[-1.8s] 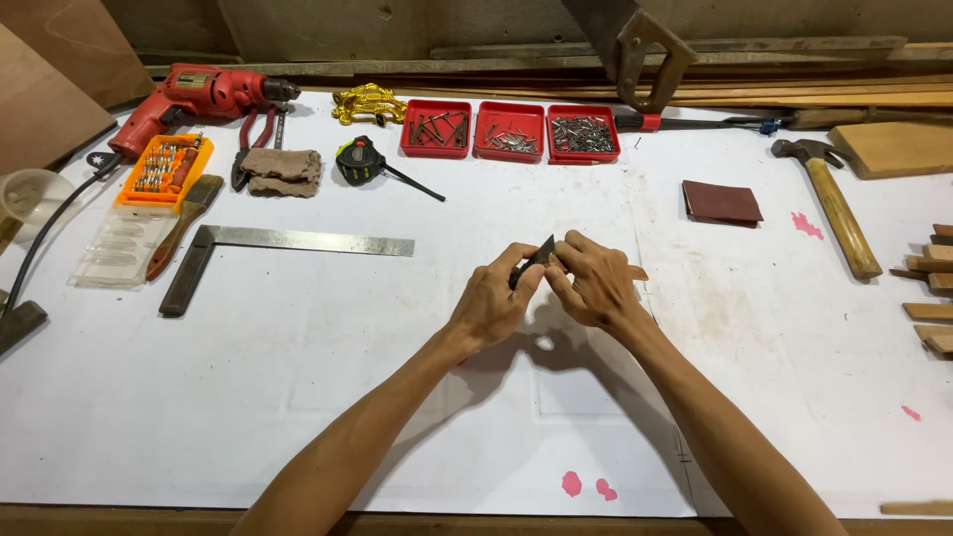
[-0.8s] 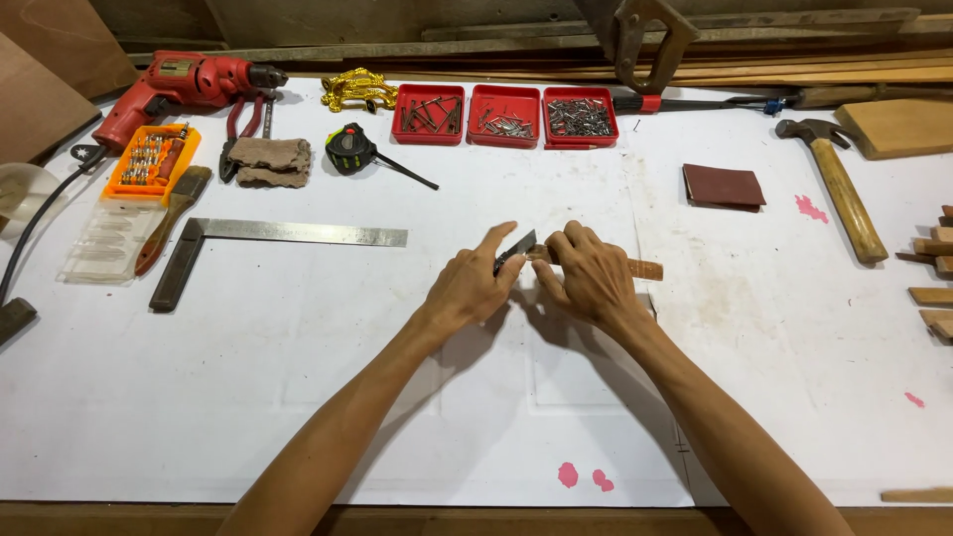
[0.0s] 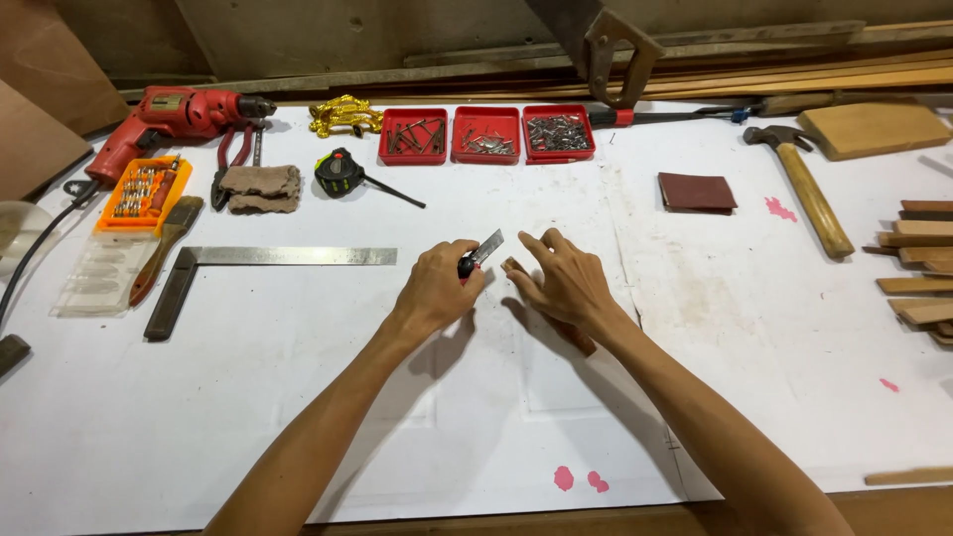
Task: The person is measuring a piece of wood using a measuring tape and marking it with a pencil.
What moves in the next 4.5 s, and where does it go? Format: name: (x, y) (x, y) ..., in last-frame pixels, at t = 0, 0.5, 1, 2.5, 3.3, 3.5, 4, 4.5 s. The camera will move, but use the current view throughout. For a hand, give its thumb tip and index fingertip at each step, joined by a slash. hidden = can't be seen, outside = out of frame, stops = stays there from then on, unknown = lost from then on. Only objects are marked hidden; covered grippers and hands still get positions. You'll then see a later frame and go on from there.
red utility knife: (463, 270) (575, 261) (619, 237) (623, 225) stops
folded maroon sandpaper: (697, 192) (697, 192) (697, 192) (697, 192) (719, 181) (737, 168) (733, 154) (593, 224)
left hand: (480, 269)/(473, 249) (613, 274)/(614, 252) (666, 248)/(659, 226) (686, 235)/(705, 174) (710, 199)/(716, 158) (727, 182)/(733, 146) (741, 140)/(715, 158) (609, 227)/(578, 235)
right hand: (511, 275)/(524, 236) (625, 265)/(625, 247) (692, 235)/(685, 222) (743, 233)/(754, 174) (743, 200)/(740, 154) (761, 189)/(767, 139) (761, 169)/(754, 146) (637, 211)/(621, 210)

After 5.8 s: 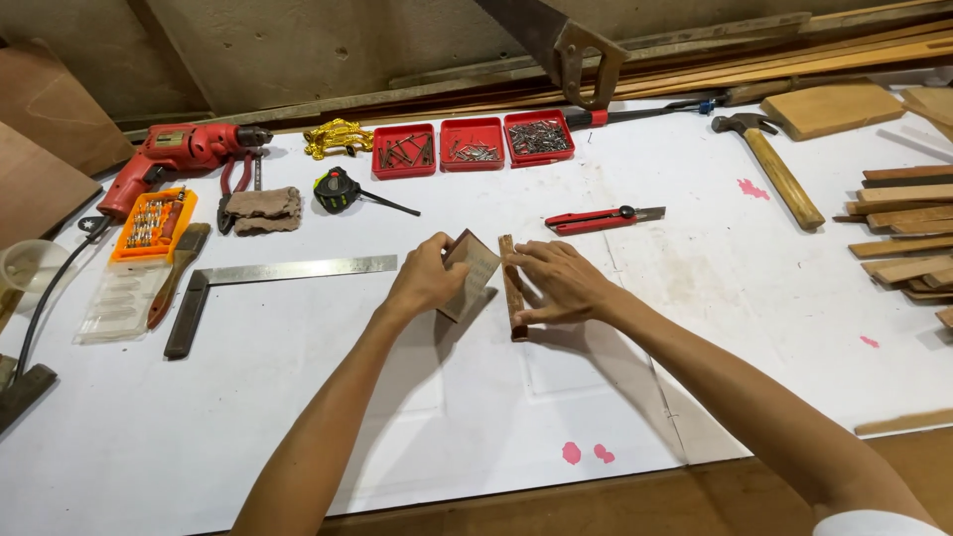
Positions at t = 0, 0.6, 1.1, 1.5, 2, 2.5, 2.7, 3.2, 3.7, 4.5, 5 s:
short wooden strip: (512, 287) (510, 283) (506, 285) (507, 282) (504, 276) stops
folded maroon sandpaper: (466, 274) (496, 295) (482, 241) (487, 261) (492, 266) (483, 235) (489, 266) (487, 251) (483, 235) (477, 230) (478, 244)
left hand: (462, 268)/(454, 255) (501, 335)/(510, 297) (489, 267)/(496, 237) (495, 288)/(504, 254) (501, 295)/(508, 262) (496, 258)/(500, 227) (498, 292)/(503, 260) (492, 278)/(500, 246) (491, 259)/(496, 226) (484, 255)/(491, 226) (489, 267)/(495, 235)
right hand: (513, 329)/(507, 260) (518, 323)/(503, 245) (509, 322)/(514, 220) (516, 322)/(515, 229) (509, 313)/(518, 223) stops

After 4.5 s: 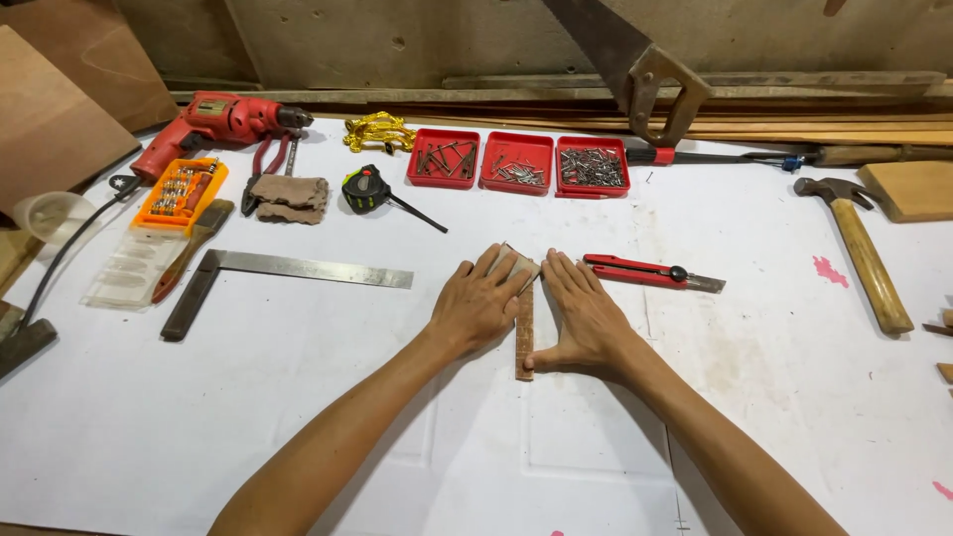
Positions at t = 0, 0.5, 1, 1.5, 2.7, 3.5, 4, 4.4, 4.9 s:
folded maroon sandpaper: (509, 272) (508, 289) (510, 317) (514, 261) (512, 266) (506, 337) (515, 265) (516, 299) (515, 326)
left hand: (512, 301)/(525, 269) (515, 317)/(529, 282) (511, 348)/(526, 315) (517, 290)/(530, 255) (516, 295)/(528, 264) (505, 374)/(519, 341) (519, 295)/(531, 262) (519, 332)/(536, 296) (528, 362)/(527, 331)

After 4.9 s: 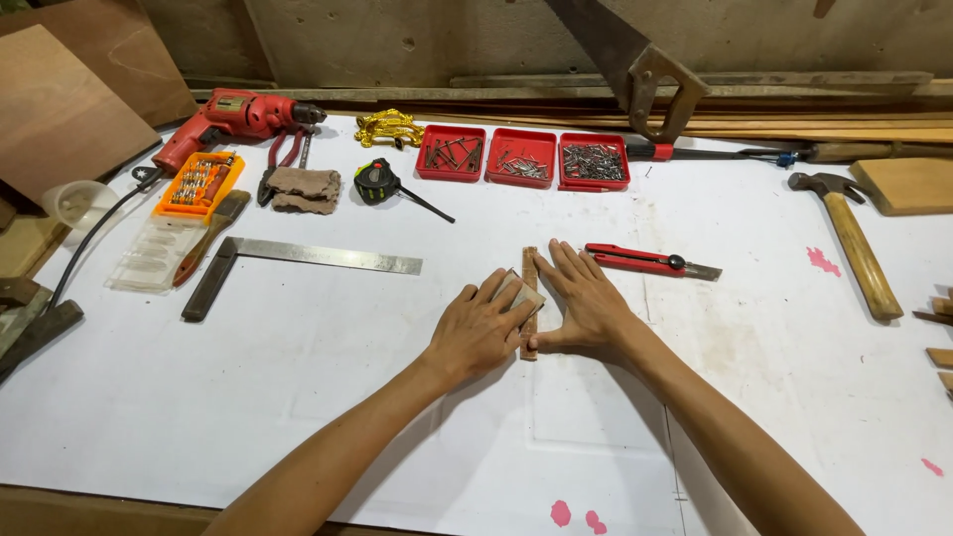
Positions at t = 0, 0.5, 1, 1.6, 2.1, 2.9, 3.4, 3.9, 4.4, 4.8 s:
folded maroon sandpaper: (515, 301) (517, 245) (512, 323) (509, 270) (504, 245) (501, 318) (513, 299) (501, 335) (507, 265) (504, 312)
left hand: (527, 335)/(526, 307) (522, 271)/(534, 243) (508, 359)/(528, 328) (512, 297)/(525, 268) (504, 271)/(511, 232) (521, 336)/(517, 311) (537, 289)/(498, 269) (530, 337)/(495, 310) (535, 261)/(498, 242) (534, 312)/(499, 288)

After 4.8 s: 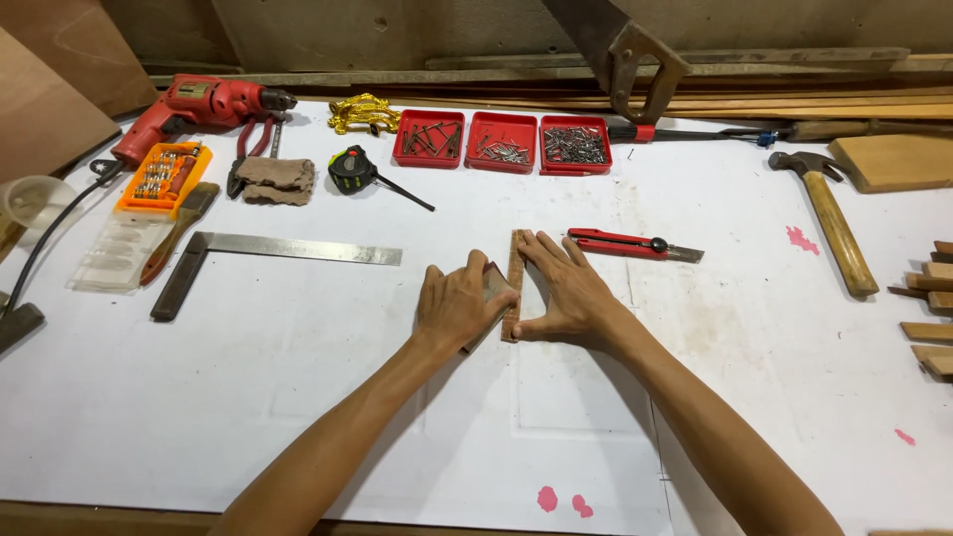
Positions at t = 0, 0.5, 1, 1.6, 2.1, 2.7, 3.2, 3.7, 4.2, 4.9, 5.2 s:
folded maroon sandpaper: (488, 299) (487, 301) (494, 281) (487, 297) (491, 287) (492, 319) (494, 243) (495, 267) (483, 324) (491, 236) (488, 281)
left hand: (519, 299)/(483, 275) (518, 297)/(487, 277) (523, 276)/(492, 254) (519, 292)/(486, 274) (522, 283)/(488, 263) (521, 315)/(489, 296) (522, 233)/(489, 219) (521, 259)/(488, 244) (513, 322)/(477, 302) (514, 227)/(483, 215) (513, 275)/(484, 258)

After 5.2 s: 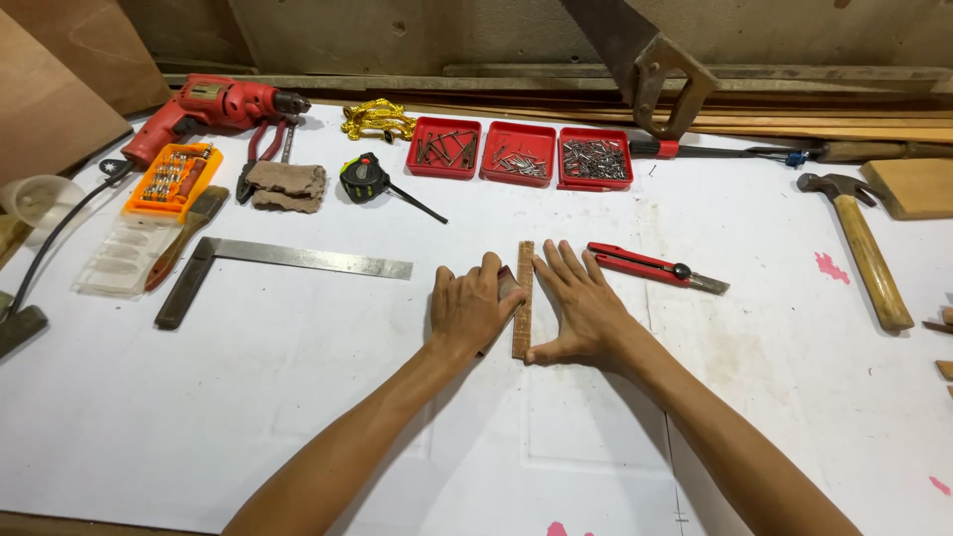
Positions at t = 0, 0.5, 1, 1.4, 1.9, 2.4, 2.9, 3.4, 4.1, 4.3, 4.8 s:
folded maroon sandpaper: (500, 301) (495, 343) (506, 264) (505, 253) (496, 350) (513, 298) (518, 291) (507, 360) (506, 358) (509, 353) (499, 332)
left hand: (527, 296)/(498, 277) (524, 344)/(492, 326) (531, 260)/(501, 243) (532, 249)/(502, 233) (526, 352)/(494, 328) (540, 299)/(515, 274) (550, 289)/(520, 262) (536, 356)/(503, 334) (538, 356)/(507, 335) (540, 352)/(509, 330) (529, 327)/(495, 309)
right hand: (525, 367)/(538, 255) (529, 367)/(538, 260) (528, 367)/(539, 254) (524, 366)/(542, 255) (533, 368)/(542, 259) (532, 367)/(543, 259) (531, 369)/(542, 256) (542, 376)/(537, 263) (530, 323)/(532, 265) stops

